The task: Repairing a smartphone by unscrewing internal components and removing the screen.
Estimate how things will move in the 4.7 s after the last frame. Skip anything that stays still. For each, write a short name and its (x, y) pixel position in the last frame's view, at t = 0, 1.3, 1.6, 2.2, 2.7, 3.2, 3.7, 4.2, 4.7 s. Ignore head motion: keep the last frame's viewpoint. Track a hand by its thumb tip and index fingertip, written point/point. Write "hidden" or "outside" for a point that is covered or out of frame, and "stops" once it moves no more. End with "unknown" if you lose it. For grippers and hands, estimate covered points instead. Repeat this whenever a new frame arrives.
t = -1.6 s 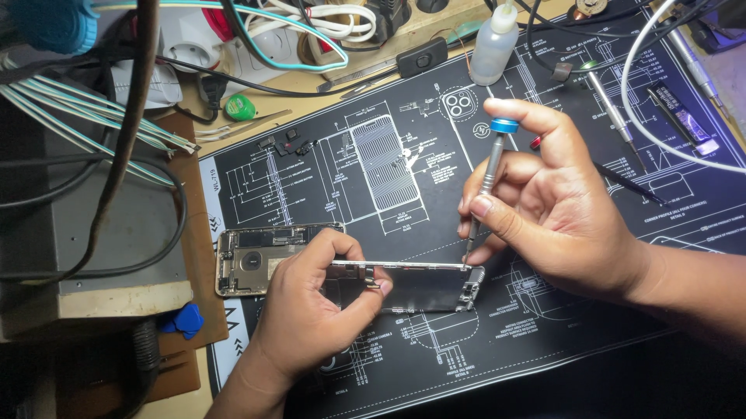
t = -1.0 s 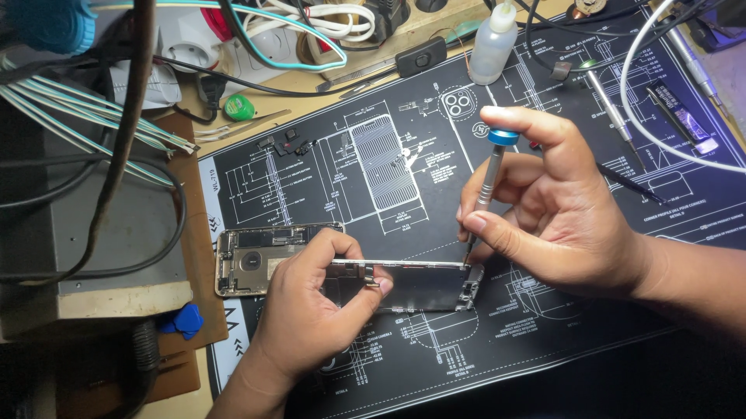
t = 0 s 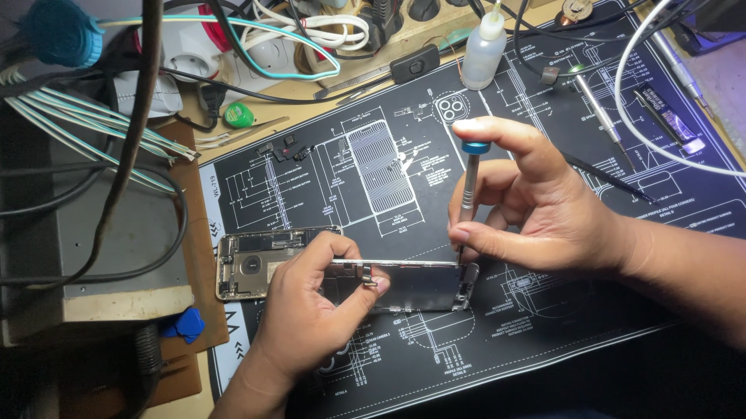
silver screwdriver with blue cap: (469, 196) (475, 205) (471, 195) (481, 164) (421, 141) (397, 127) (408, 127) (411, 133) (413, 133)
white-framed phone screen assembly: (392, 285) (390, 284) (392, 285) (396, 291) (401, 296) stops
left hand: (378, 277)/(353, 273) (381, 279)/(356, 273) (380, 278)/(356, 272) (377, 290)/(352, 281) (371, 303)/(366, 289) (362, 308)/(366, 293) stops
right hand: (460, 240)/(460, 129) (471, 232)/(478, 149) (465, 229)/(464, 130) (466, 194)/(507, 78) (408, 163)/(429, 91) (389, 141)/(401, 79) (396, 142)/(415, 74) stops

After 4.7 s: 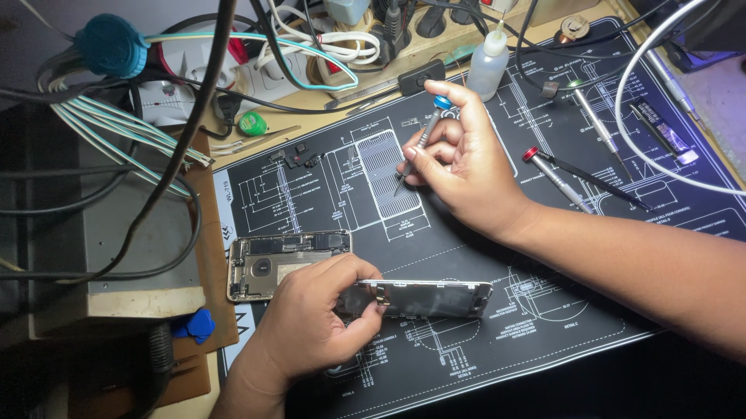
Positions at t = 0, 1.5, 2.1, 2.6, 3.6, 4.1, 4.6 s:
silver screwdriver with blue cap: (422, 142) (424, 146) (424, 145) (423, 145) (434, 135) (479, 117) (490, 171)
white-framed phone screen assembly: (413, 299) (412, 299) (413, 300) (412, 300) (413, 306) (368, 249) (365, 229)
left hand: (374, 306)/(376, 293) (373, 306)/(375, 293) (372, 307)/(377, 292) (372, 306)/(376, 293) (373, 315)/(378, 307) (366, 301)/(375, 249) (396, 275)/(366, 217)
right hand: (410, 152)/(429, 90) (413, 149)/(431, 91) (409, 148)/(429, 92) (409, 148)/(429, 93) (421, 140)/(450, 79) (460, 118)/(518, 54) (477, 165)/(535, 99)

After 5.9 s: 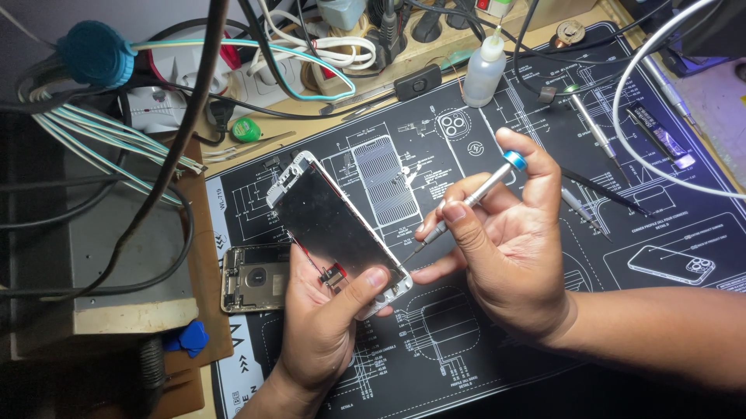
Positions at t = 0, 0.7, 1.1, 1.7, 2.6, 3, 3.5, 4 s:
silver screwdriver with blue cap: (464, 206) (464, 208) (465, 207) (458, 208) (450, 206) (454, 209) (440, 155) (412, 145)
white-framed phone screen assembly: (338, 233) (337, 233) (333, 233) (330, 234) (321, 231) (323, 233) (266, 230) (265, 225)
left hand: (379, 272)/(345, 220) (379, 270)/(343, 218) (377, 271)/(342, 226) (376, 269)/(338, 227) (370, 265)/(330, 226) (373, 274)/(332, 232) (323, 265)/(277, 223) (320, 258)/(267, 201)
right hand: (447, 211)/(500, 137) (442, 213)/(499, 140) (446, 220)/(498, 147) (447, 216)/(492, 144) (442, 218)/(484, 144) (437, 221)/(480, 142) (436, 161)/(463, 103) (413, 146)/(429, 108)

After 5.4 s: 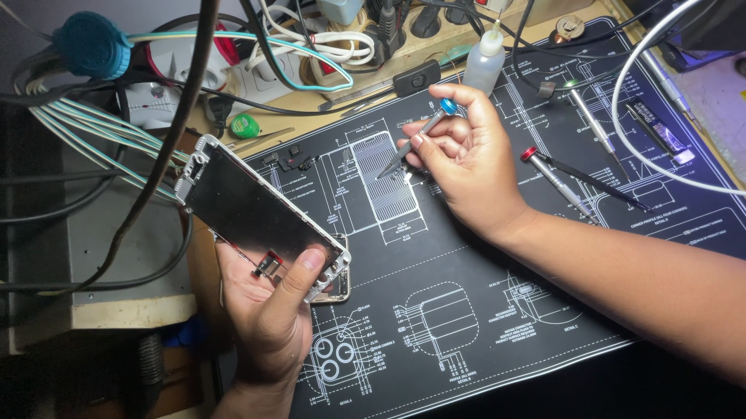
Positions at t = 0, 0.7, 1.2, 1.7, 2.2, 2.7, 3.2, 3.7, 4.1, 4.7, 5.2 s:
silver screwdriver with blue cap: (416, 140) (436, 130) (475, 160) (476, 181) (469, 182) (461, 183) stops
white-framed phone screen assembly: (262, 216) (288, 222) (352, 247) (374, 256) (370, 254) (369, 255) (370, 256) stops
left hand: (316, 251)/(262, 194) (322, 248)/(285, 200) (379, 271)/(353, 218) (402, 279)/(378, 230) (400, 276)/(376, 223) (398, 272)/(375, 229) (400, 273)/(374, 238) (405, 272)/(378, 241) (406, 271)/(380, 237) (408, 274)/(379, 243) (410, 277)/(374, 260)
right hand: (416, 138)/(434, 96) (435, 131)/(464, 81) (476, 163)/(524, 95) (480, 184)/(539, 108) (471, 183)/(529, 109) (447, 192)/(509, 125) (444, 189)/(505, 121) (436, 181)/(496, 117) (434, 185)/(498, 120) (446, 183)/(499, 120) (435, 184)/(496, 123)

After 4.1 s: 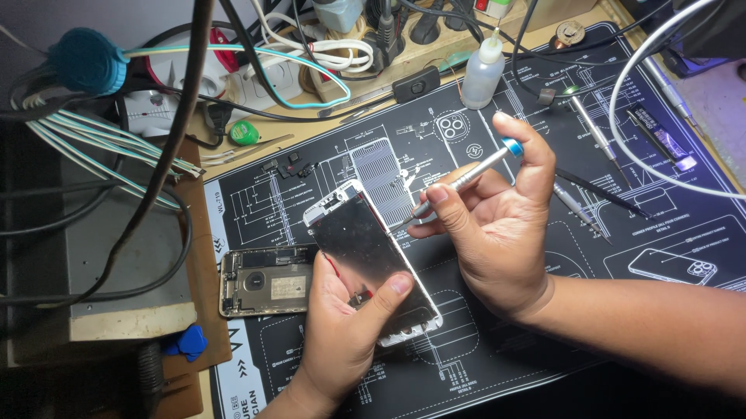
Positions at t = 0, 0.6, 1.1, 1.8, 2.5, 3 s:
silver screwdriver with blue cap: (456, 186) (457, 187) (457, 188) (455, 189) (492, 172) (522, 163)
white-framed phone screen assembly: (372, 263) (373, 264) (373, 265) (371, 266) (379, 267) (439, 301)
left hand: (404, 278)/(379, 243) (407, 281)/(377, 249) (408, 283)/(372, 265) (406, 283)/(371, 263) (412, 293)/(378, 267) (419, 332)/(412, 250)
right hand: (432, 191)/(496, 126) (445, 190)/(497, 126) (433, 191)/(494, 129) (434, 196)/(496, 133) (471, 183)/(570, 70) (472, 202)/(455, 181)

